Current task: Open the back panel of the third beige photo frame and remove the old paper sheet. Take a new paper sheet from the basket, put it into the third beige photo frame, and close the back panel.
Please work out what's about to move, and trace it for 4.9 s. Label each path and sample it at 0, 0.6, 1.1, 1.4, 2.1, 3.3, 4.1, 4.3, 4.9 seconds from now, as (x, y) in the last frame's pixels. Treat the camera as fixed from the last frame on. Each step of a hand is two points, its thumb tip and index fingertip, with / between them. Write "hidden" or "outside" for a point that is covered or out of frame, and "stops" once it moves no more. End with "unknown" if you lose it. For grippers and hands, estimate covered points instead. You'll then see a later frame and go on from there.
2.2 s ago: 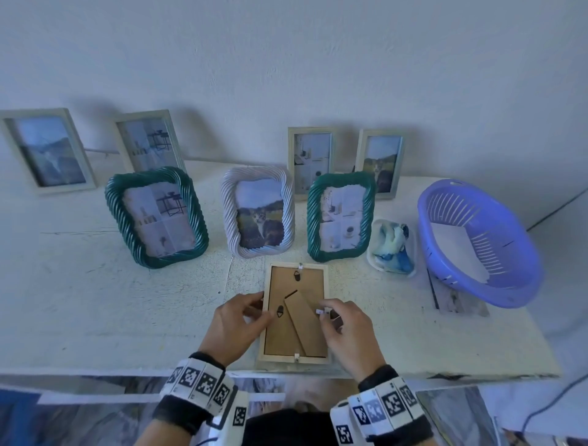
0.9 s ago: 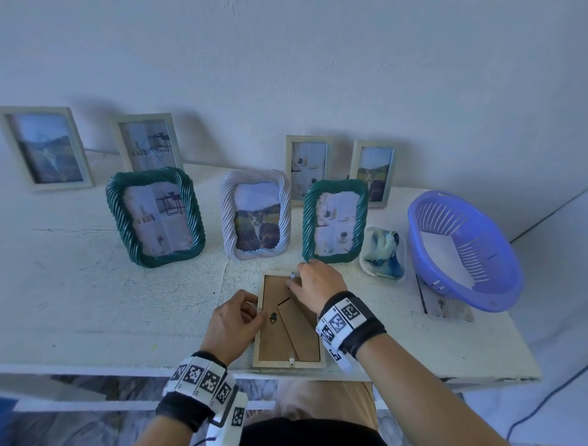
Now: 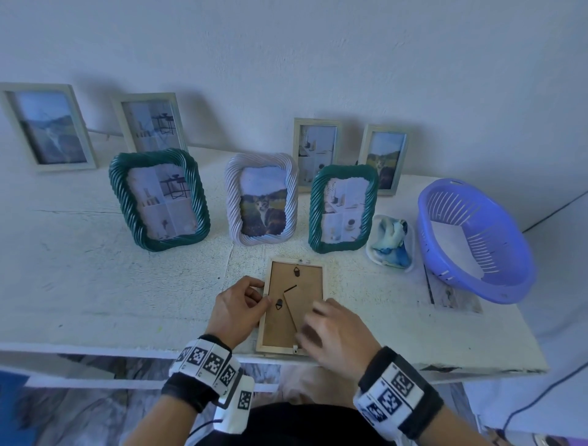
brown back panel with stand: (293, 305) (293, 307) (302, 304) (357, 305) (368, 297) stops
cat photo sheet: hidden hidden (283, 320) (283, 320) (294, 312) (312, 298) (365, 280) (402, 305) (474, 315)
left hand: (269, 295)/(264, 287) (269, 295)/(263, 287) (265, 295)/(265, 281) (264, 296)/(264, 282) (265, 295)/(265, 282) (278, 282)/(280, 256) (347, 265)/(354, 271) (379, 272)/(375, 246) (459, 266)/(454, 252)
right hand: (295, 334)/(308, 335) (289, 344)/(297, 328) (298, 317)/(303, 301) (353, 314)/(353, 292) (273, 339)/(290, 276) (290, 319)/(313, 258) (380, 312)/(376, 302) (428, 335)/(423, 325) (497, 337)/(499, 333)

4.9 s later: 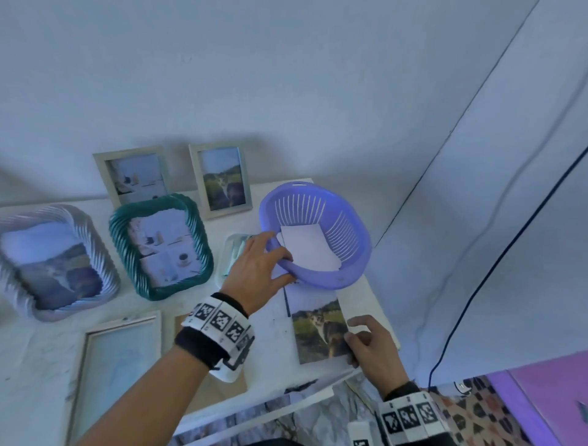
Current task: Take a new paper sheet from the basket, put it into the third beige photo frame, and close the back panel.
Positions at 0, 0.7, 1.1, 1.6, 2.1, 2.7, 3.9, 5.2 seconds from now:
brown back panel with stand: (210, 377) (210, 377) (210, 377) (210, 377) (210, 377) (210, 377) (210, 377) (93, 391)
cat photo sheet: (317, 322) (310, 310) stops
white sheet with desk collage print: (308, 247) (308, 247) (308, 247) (305, 254) (308, 234) (173, 287) (112, 383) hidden
left hand: (293, 275)/(288, 262) (306, 303)/(295, 276) (316, 300)/(299, 278) (315, 299)/(298, 280) (299, 280)/(284, 256) (130, 302)/(135, 293) (72, 393)/(69, 377) (74, 398)/(68, 379)
right hand: (349, 333)/(348, 329) (384, 244)/(391, 252) (298, 227)/(307, 222) (299, 245)/(297, 222) (308, 195)/(301, 191) (188, 250)/(187, 219) (137, 363)/(154, 344) (95, 385)/(126, 363)

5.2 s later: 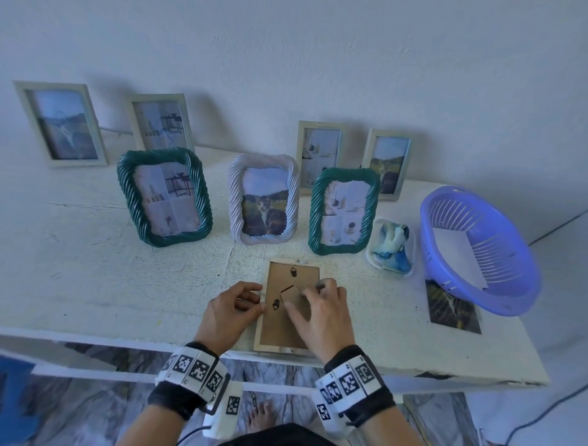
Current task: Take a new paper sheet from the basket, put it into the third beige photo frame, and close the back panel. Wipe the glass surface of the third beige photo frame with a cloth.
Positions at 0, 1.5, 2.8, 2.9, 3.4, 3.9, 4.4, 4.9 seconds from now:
beige photo frame: (289, 307) (290, 306) (288, 306) (288, 306) (289, 306) (292, 302) (355, 304) (312, 295)
white sheet with desk collage print: hidden hidden hidden hidden hidden hidden (354, 303) (312, 294)
blue-green cloth: (391, 246) (391, 246) (391, 246) (391, 246) (391, 246) (391, 246) (391, 246) (384, 236)
left hand: (265, 306)/(263, 290) (263, 305)/(269, 296) (263, 305)/(266, 292) (264, 304)/(267, 291) (264, 304)/(267, 289) (270, 280)/(268, 268) (322, 286)/(314, 270) (284, 265)/(291, 251)
right hand: (287, 302)/(300, 295) (313, 304)/(323, 305) (285, 352)/(300, 289) (283, 350)/(302, 291) (285, 338)/(299, 292) (296, 319)/(306, 285) (379, 299)/(374, 285) (384, 236)/(391, 229)

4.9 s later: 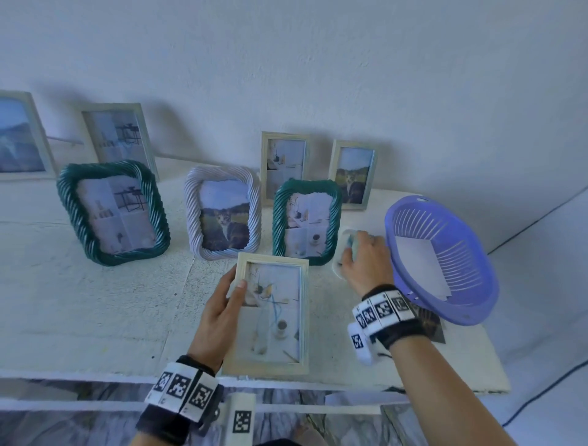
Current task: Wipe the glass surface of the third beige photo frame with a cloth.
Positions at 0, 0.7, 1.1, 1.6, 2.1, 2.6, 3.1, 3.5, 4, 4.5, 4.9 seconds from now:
beige photo frame: (270, 314) (252, 304) (241, 306) (236, 311) (235, 305) (236, 308) (230, 304) (235, 312) (233, 302) (245, 288) (288, 279)
white sheet with desk collage print: (271, 313) (253, 304) (236, 314) (234, 315) (234, 309) (234, 312) (227, 307) (230, 316) (230, 305) (246, 288) (289, 279)
blue-green cloth: (351, 246) (312, 269) (248, 291) (248, 289) (255, 283) (250, 287) (228, 292) (234, 281) (240, 295) (344, 279) (359, 248)
left hand: (241, 283)/(249, 267) (228, 276)/(223, 247) (221, 274)/(215, 246) (217, 277)/(210, 248) (213, 273)/(206, 243) (214, 272)/(210, 244) (212, 266)/(208, 238) (216, 271)/(211, 243) (212, 264)/(207, 235) (215, 262)/(208, 235) (250, 253)/(246, 236)
right hand: (348, 248)/(355, 241) (315, 274)/(310, 252) (248, 313)/(235, 296) (259, 303)/(244, 294) (271, 300)/(253, 287) (260, 309)/(242, 297) (241, 312)/(222, 306) (247, 296)/(230, 295) (253, 315)/(233, 304) (346, 283)/(338, 266) (353, 261)/(354, 248)

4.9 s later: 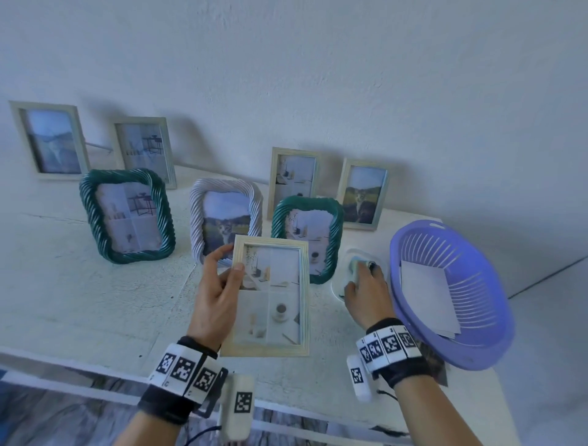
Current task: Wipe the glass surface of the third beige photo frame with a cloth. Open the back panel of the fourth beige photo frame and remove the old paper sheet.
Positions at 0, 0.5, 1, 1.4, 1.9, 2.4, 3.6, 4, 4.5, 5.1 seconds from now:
beige photo frame: (268, 295) (314, 299) (307, 297) (268, 254) (180, 88) (205, 116) (217, 165) stops
white sheet with desk collage print: (269, 295) (316, 299) (290, 276) (265, 253) (175, 85) (203, 113) (216, 163) stops
blue-green cloth: (360, 269) (360, 282) stops
beige photo frame: (143, 152) (143, 152) (143, 152) (143, 152) (143, 152) (143, 152) (143, 152) (133, 141) (145, 101) (210, 268)
left hand: (238, 265)/(237, 248) (321, 285)/(279, 251) (322, 274)/(312, 262) (263, 223)/(249, 190) (147, 13)/(192, 77) (201, 79)/(212, 108) (143, 96)/(148, 88) (116, 118)/(120, 117) (106, 50)/(127, 61) (185, 213)/(193, 201)
right hand: (352, 283)/(355, 269) (359, 291)/(345, 278) (324, 303)/(325, 290) (302, 240)/(283, 266) (236, 69)/(232, 100) (241, 87)/(236, 86) (180, 105)/(187, 104) (158, 115)/(161, 117) (175, 68)/(174, 84) (241, 241)/(248, 244)

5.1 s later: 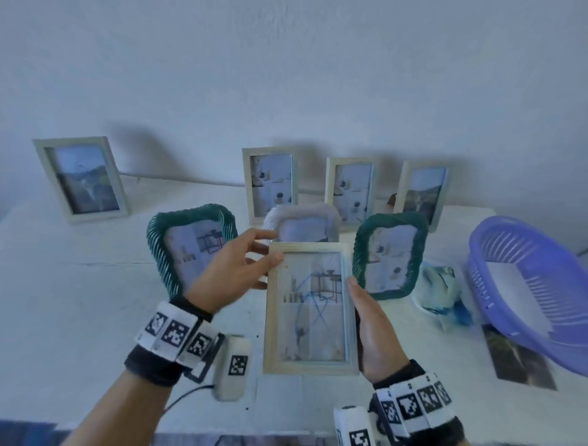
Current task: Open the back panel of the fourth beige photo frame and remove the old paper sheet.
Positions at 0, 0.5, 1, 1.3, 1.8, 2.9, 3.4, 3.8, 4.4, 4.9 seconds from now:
beige photo frame: (311, 308) (334, 357) stops
brown back panel with stand: hidden hidden (337, 362) (336, 362) (337, 362) (338, 362) (335, 361) (336, 363) (337, 360) (405, 364)
left hand: (283, 254)/(280, 237) (373, 366)/(315, 296) (304, 354)/(301, 341) (316, 366)/(303, 344) (311, 348)/(301, 345) (309, 360)/(300, 341) (311, 361)/(302, 342) (310, 363)/(302, 345) (307, 365)/(303, 346) (304, 365)/(302, 346)
right hand: (350, 278)/(336, 273) (360, 325)/(328, 333) (373, 359)/(363, 350) (362, 367)/(356, 353) (376, 367)/(373, 359) (360, 310)/(353, 316) (346, 424)/(358, 419) (342, 435)/(332, 428) (338, 386)/(343, 370) (413, 388)/(411, 362)

